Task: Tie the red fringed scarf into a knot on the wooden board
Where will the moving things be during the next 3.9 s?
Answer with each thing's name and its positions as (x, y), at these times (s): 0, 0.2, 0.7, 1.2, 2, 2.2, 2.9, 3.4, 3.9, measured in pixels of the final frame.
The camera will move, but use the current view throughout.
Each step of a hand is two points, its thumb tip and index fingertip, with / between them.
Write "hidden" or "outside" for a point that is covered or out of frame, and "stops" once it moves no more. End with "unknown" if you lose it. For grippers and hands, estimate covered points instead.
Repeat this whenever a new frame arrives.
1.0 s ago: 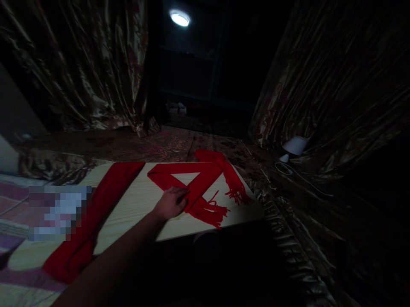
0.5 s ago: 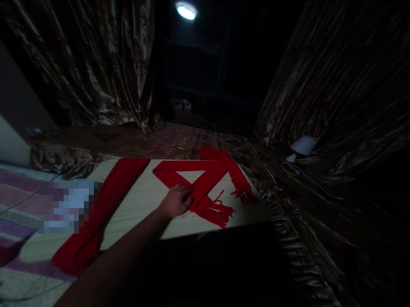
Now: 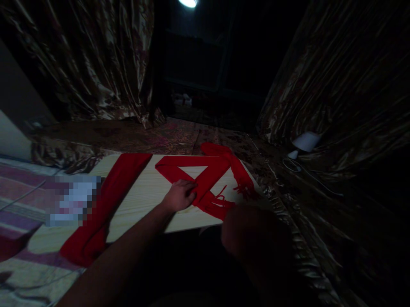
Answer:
right hand: (216, 232)/(209, 224) (215, 191)/(212, 192) (207, 197)/(209, 195) (215, 210)/(216, 205) (216, 205)/(212, 198) (222, 209)/(215, 205) (215, 199)/(217, 195) (229, 215)/(225, 209) (227, 202)/(217, 201)

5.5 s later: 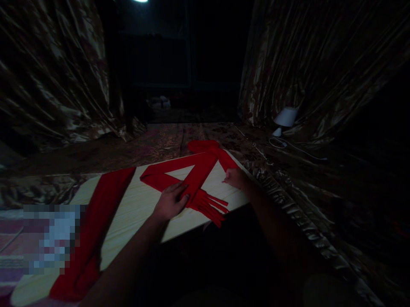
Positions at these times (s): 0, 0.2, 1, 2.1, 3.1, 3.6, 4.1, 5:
right hand: (226, 178)/(226, 177) (233, 172)/(228, 168) (227, 179)/(224, 174) (229, 174)/(226, 172) (229, 177)/(231, 180) (230, 186)/(229, 183) (236, 171)/(232, 173) unknown

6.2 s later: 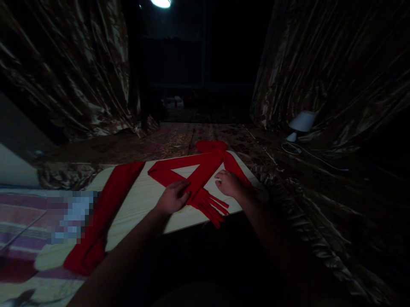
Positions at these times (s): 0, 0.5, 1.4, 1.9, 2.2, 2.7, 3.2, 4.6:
red fringed scarf: (202, 173) (200, 175) (198, 174) (199, 174) (198, 174) (198, 174) (198, 174) (187, 186)
left hand: (189, 191)/(190, 183) (186, 192)/(190, 184) (184, 192)/(186, 186) (186, 191)/(187, 185) (172, 185)/(175, 180) (169, 190)/(172, 183) stops
right hand: (217, 181)/(215, 180) (214, 179)/(213, 179) (204, 186)/(202, 179) (208, 183)/(206, 176) (212, 180)/(212, 179) (212, 180)/(212, 179) (213, 179)/(213, 179) (187, 185)/(185, 182)

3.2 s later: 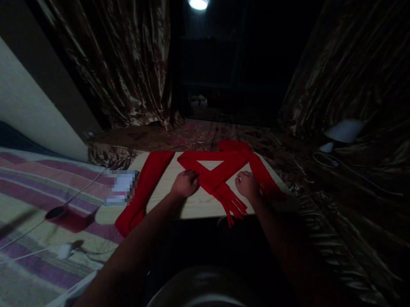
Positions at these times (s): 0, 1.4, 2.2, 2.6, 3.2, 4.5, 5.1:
red fringed scarf: (222, 172) (213, 180) (223, 174) (224, 171) (224, 171) (220, 168) (224, 169)
left hand: (197, 180)/(199, 175) (198, 180)/(199, 175) (200, 180)/(199, 175) (201, 181)/(198, 175) (199, 179)/(198, 175) (184, 168)/(186, 170) (189, 171)/(189, 173)
right hand: (239, 178)/(238, 178) (215, 179)/(213, 176) (224, 204)/(214, 195) (254, 181)/(253, 181) (241, 183)/(237, 172) (239, 167)/(239, 162) (197, 173)/(196, 170)

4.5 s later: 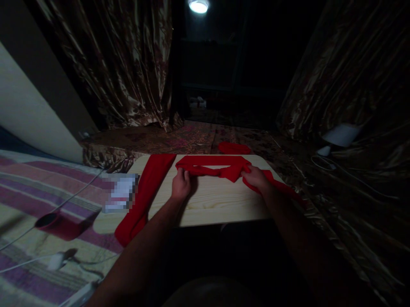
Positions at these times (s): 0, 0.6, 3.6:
red fringed scarf: (223, 171) (227, 172) (187, 145)
left hand: (188, 171)/(189, 174) (193, 175)/(193, 177) (194, 183)/(197, 177)
right hand: (243, 171)/(243, 166) (200, 177)/(199, 174) (180, 139)/(181, 137)

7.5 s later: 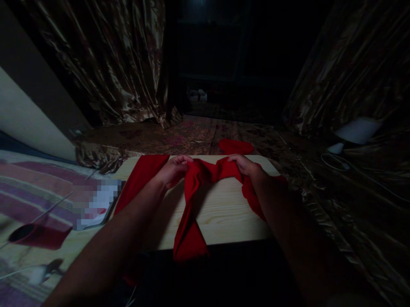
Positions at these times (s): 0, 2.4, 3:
red fringed scarf: (210, 171) (197, 167) (203, 169)
left hand: (190, 170)/(191, 162) (181, 161)/(180, 154) (186, 167)/(182, 158)

